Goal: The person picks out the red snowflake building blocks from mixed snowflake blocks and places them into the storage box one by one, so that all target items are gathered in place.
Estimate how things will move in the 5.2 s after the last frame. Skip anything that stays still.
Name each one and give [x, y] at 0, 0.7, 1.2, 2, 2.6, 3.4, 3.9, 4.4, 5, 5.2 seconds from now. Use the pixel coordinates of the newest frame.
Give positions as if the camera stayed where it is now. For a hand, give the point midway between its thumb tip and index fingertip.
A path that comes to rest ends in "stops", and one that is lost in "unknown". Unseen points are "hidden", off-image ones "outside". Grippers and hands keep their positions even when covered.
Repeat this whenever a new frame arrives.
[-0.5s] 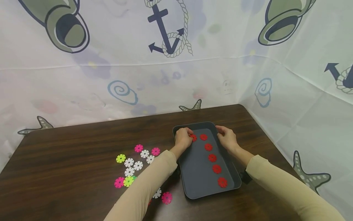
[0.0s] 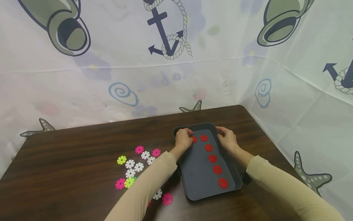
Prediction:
left hand: [188, 136] [190, 134] [186, 136] [164, 145] [159, 153] [157, 160] stops

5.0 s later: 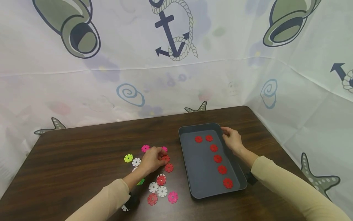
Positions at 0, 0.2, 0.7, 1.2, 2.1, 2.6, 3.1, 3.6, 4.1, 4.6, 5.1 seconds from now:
red snowflake block: [166, 159] [166, 159] [167, 159] [167, 159] [190, 143] [201, 145] stops
left hand: [163, 159] [163, 158] [163, 159] [164, 158] [185, 142] [198, 144] [200, 147] [198, 147] stops

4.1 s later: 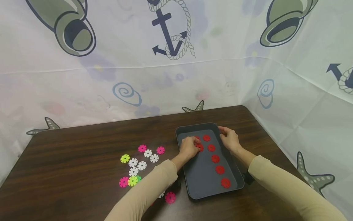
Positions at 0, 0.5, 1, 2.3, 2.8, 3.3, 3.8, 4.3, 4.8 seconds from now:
left hand: [195, 146] [194, 146] [194, 145] [193, 144] [184, 146] [173, 151] [167, 157] [164, 163] [162, 165]

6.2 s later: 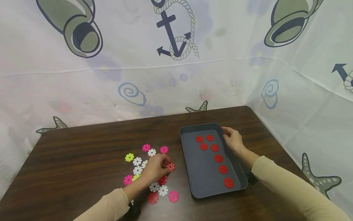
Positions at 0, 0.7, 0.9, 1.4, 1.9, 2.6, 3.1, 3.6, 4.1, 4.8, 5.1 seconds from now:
red snowflake block: [170, 167] [172, 167] [173, 167] [173, 166] [177, 156] [199, 151] [207, 154] [208, 156] stops
left hand: [167, 166] [167, 167] [168, 167] [168, 165] [173, 155] [194, 150] [203, 153] stops

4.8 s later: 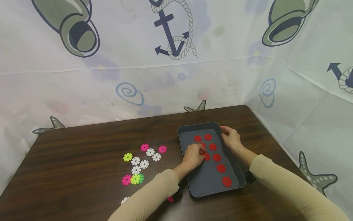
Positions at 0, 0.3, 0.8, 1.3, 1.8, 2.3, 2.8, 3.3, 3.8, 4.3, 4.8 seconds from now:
left hand: [200, 155] [200, 154] [201, 151] [199, 150] [190, 154] [180, 160] [174, 162] [165, 164] [158, 170] [157, 174] [157, 175]

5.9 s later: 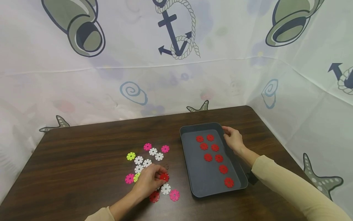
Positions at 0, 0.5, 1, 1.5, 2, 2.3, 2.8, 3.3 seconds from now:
red snowflake block: [164, 177] [165, 174] [174, 164] [201, 161] [209, 165] [211, 165] [214, 165] [214, 165]
left hand: [161, 177] [163, 174] [172, 165] [198, 161] [206, 164] [208, 164] [210, 164] [211, 164]

